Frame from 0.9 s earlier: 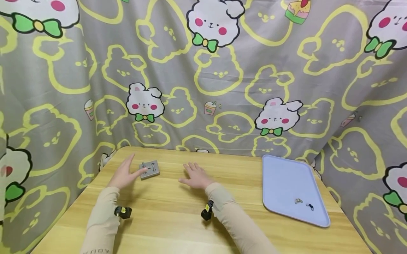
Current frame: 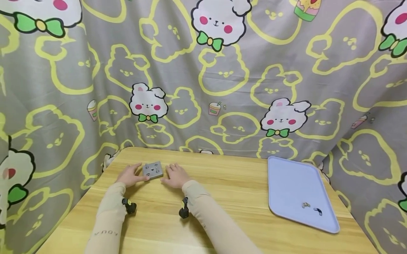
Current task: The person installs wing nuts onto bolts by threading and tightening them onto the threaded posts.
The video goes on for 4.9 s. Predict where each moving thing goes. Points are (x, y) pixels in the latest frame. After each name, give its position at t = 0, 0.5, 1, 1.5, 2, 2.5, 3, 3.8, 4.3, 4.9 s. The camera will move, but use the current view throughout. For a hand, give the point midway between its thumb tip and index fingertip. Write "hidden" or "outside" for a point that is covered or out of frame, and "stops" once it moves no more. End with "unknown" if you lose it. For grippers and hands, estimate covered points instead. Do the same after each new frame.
gray square plate with bolts: (153, 170) (155, 171) (167, 173) (181, 175) (199, 181) (216, 187) (225, 190) stops
left hand: (144, 172) (147, 175) (158, 176) (173, 178) (192, 183) (209, 189) (218, 191) stops
right hand: (162, 173) (162, 176) (173, 175) (188, 176) (205, 181) unknown

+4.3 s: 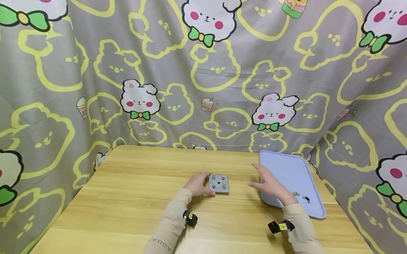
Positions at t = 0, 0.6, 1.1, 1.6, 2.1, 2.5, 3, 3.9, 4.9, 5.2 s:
brass wing nut: (296, 194) (296, 194) (296, 194) (296, 193) (295, 193) (295, 184) (276, 169) (232, 163) (229, 168) (225, 170)
right hand: (252, 174) (288, 184) (298, 190) (296, 196) (298, 197) (297, 187) (278, 171) (233, 165) (229, 169) (225, 172)

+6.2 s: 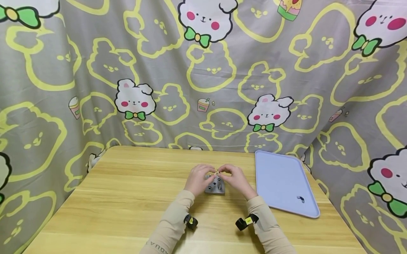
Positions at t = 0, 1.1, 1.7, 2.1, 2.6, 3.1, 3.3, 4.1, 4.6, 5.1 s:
brass wing nut: (217, 172) (215, 172) (210, 167) (213, 168) (214, 168) (215, 169) (215, 169) (214, 172) (208, 167) (208, 169)
left hand: (216, 175) (213, 172) (209, 167) (211, 168) (212, 169) (213, 170) (213, 169) (212, 172) (205, 168) (206, 168)

